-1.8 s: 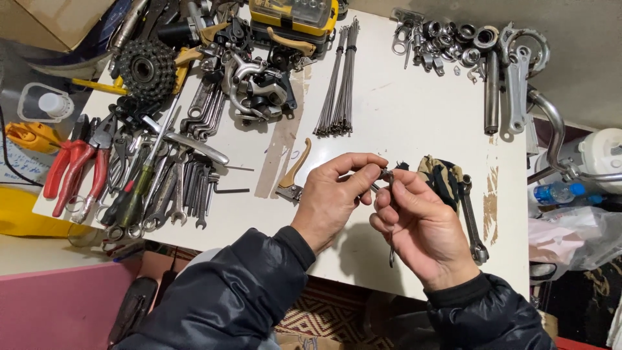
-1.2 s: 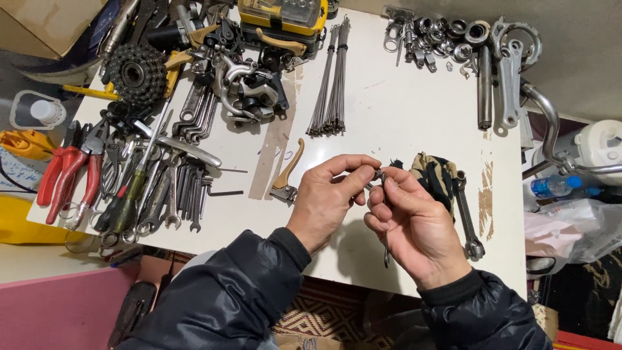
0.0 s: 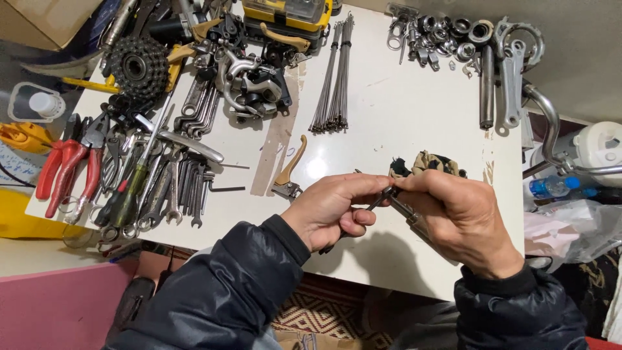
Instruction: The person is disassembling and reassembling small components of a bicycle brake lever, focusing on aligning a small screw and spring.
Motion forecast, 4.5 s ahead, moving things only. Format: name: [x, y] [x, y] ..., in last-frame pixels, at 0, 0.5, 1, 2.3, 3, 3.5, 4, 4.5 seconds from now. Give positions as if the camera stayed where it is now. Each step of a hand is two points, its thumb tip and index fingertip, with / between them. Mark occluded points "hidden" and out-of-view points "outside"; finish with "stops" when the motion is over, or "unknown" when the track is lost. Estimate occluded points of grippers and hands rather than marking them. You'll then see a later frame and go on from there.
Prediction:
small metal adjuster screw: [392, 191] [381, 178] [381, 171] [381, 171] [382, 172] [386, 176] [386, 192] [378, 174]
small silver open-end wrench: [406, 210] [421, 223] [392, 249] [385, 247] [385, 247] [395, 239] [396, 236] [397, 232]
small dark open-end wrench: [374, 203] [364, 192] hidden hidden hidden hidden [374, 203] [363, 187]
left hand: [380, 181]/[390, 186] [371, 170]/[383, 170] [368, 166]/[378, 162] [369, 168]/[377, 164] [373, 163]/[379, 160] [376, 165]/[386, 166] [380, 181]/[385, 185] [369, 166]/[379, 168]
right hand: [404, 200]/[398, 189] [409, 185]/[406, 173] [396, 183]/[389, 174] [395, 180]/[388, 171] [396, 172]/[388, 170] [399, 171]/[398, 174] [396, 187]/[390, 202] [392, 184]/[390, 179]

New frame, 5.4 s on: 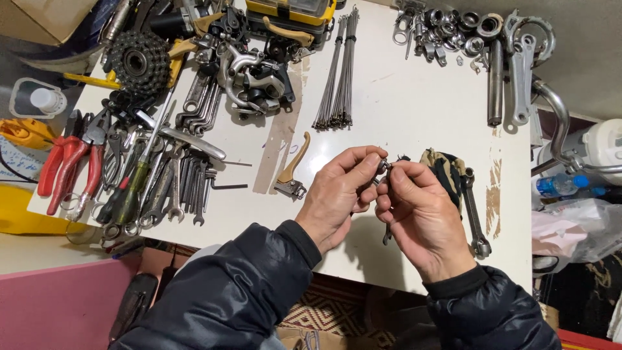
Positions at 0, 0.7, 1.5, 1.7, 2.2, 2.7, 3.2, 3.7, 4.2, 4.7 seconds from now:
small silver open-end wrench: [388, 231] [405, 220] [411, 230] [408, 231] [410, 231] [411, 230] hidden hidden hidden hidden
left hand: [374, 156]/[383, 153] [377, 158]/[384, 159] [378, 163]/[387, 162] stops
right hand: [400, 167]/[397, 167] [398, 169]/[402, 165] [397, 175]/[386, 182] [399, 174]/[389, 182] [390, 183]/[394, 182] [399, 173]/[391, 184] [394, 177]/[393, 183] [393, 182]/[403, 180] [398, 178]/[389, 186] [393, 180]/[393, 177]

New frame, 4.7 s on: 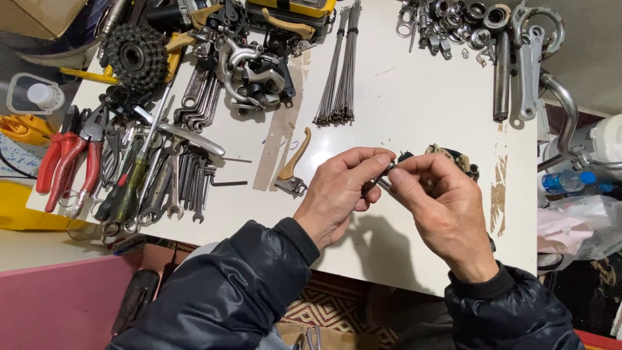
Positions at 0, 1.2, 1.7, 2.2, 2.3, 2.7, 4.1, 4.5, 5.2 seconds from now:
small metal adjuster screw: [393, 165] [396, 177] [394, 173] [392, 176] [391, 178] [400, 171] [402, 173] [404, 173] [381, 151]
small dark open-end wrench: [372, 184] [372, 168] [368, 164] [366, 167] [367, 166] [365, 164] [368, 165] [366, 162] [344, 149]
left hand: [382, 159]/[393, 159] [391, 172]/[393, 174] [385, 167]/[386, 172] [385, 163]/[377, 194] [387, 162]/[377, 194] [389, 171]/[395, 175] [395, 160]/[392, 189] [392, 166]/[397, 176] [369, 154]/[372, 157]
right hand: [396, 178]/[395, 174] [399, 180]/[400, 172] [399, 180]/[398, 178] [395, 185]/[397, 179] [396, 186]/[397, 180] [401, 182]/[404, 173] [406, 184]/[408, 174] [407, 184]/[409, 173] [383, 186]/[387, 173]

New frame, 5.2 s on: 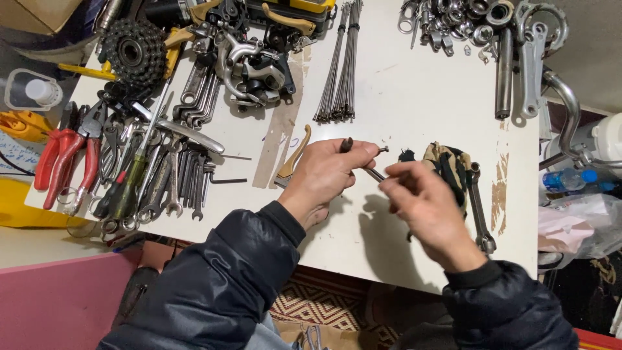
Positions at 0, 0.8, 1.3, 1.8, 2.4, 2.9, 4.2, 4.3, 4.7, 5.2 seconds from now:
small silver open-end wrench: [409, 234] [373, 214] stops
small dark open-end wrench: [345, 148] [342, 169] [338, 191] [355, 163] [360, 166] [334, 203] [360, 164] [363, 165] [367, 169] [345, 209]
black and tan rag: [445, 170] [421, 174] [424, 164] [383, 189] [393, 200] [391, 170] [386, 185] [385, 187] [392, 207] [394, 153]
left hand: [370, 153]/[373, 155] [372, 148]/[373, 161] [368, 145]/[372, 160] [369, 173]/[366, 187] [380, 178]/[372, 192] [361, 149]/[366, 167] [387, 167]/[383, 180] [386, 168]/[383, 181] [388, 175]/[384, 187] [375, 151]/[384, 168]
right hand: [384, 185]/[388, 172] [418, 177]/[425, 163] [460, 159]/[457, 152] [394, 189]/[389, 165] [394, 187]/[394, 174] [412, 171]/[410, 151] [412, 170]/[404, 157] [399, 173]/[391, 161] [404, 177]/[393, 172] [420, 160]/[412, 141]

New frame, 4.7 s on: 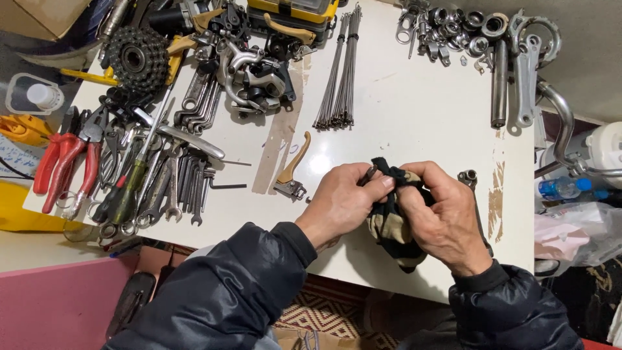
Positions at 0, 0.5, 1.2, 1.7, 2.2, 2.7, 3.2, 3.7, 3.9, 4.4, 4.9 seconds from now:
small dark open-end wrench: [367, 176] [345, 215] [362, 169] [362, 170] [346, 227] stops
black and tan rag: [395, 214] [397, 162] [388, 207] [384, 192] [394, 198] [389, 196] [384, 195] [391, 189] [379, 198] [385, 199] [388, 204]
left hand: [388, 183]/[384, 195] [375, 159]/[384, 175] [384, 167]/[385, 187] [387, 173]/[386, 192] [385, 165]/[384, 182] [390, 176]/[385, 193] [387, 168]/[380, 188] [389, 173]/[383, 194] [382, 175]/[380, 185] [390, 180]/[386, 193] [390, 185]/[386, 192]
right hand: [404, 184]/[393, 180] [419, 168]/[412, 150] [400, 172]/[397, 173] [392, 184]/[395, 170] [401, 180]/[405, 165] [398, 184]/[392, 180] [400, 182]/[388, 174] [420, 165]/[402, 158] [399, 193]/[381, 169] [400, 196]/[392, 182] [412, 188]/[400, 174]

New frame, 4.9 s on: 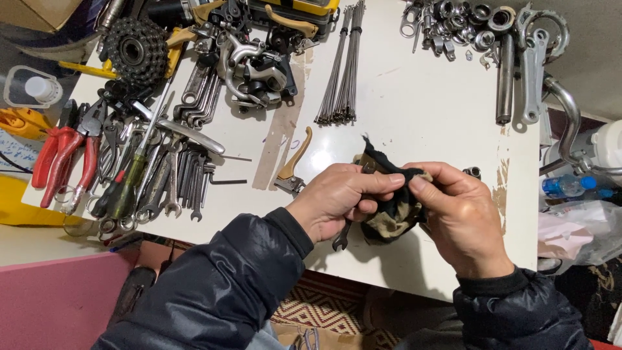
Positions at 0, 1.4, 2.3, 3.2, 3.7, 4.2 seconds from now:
small dark open-end wrench: [346, 227] [346, 231] [349, 217] [371, 175] stops
black and tan rag: [392, 201] [386, 195] [441, 163] stops
left hand: [394, 180]/[390, 188] [392, 176]/[387, 190] [387, 164]/[402, 174] [398, 181]/[404, 175] [397, 173]/[403, 170] [397, 171]/[404, 168]
right hand: [417, 184]/[404, 170] [405, 186]/[390, 177] [419, 188]/[418, 161] [413, 175]/[412, 181] [413, 185]/[410, 175] [413, 184]/[413, 168]

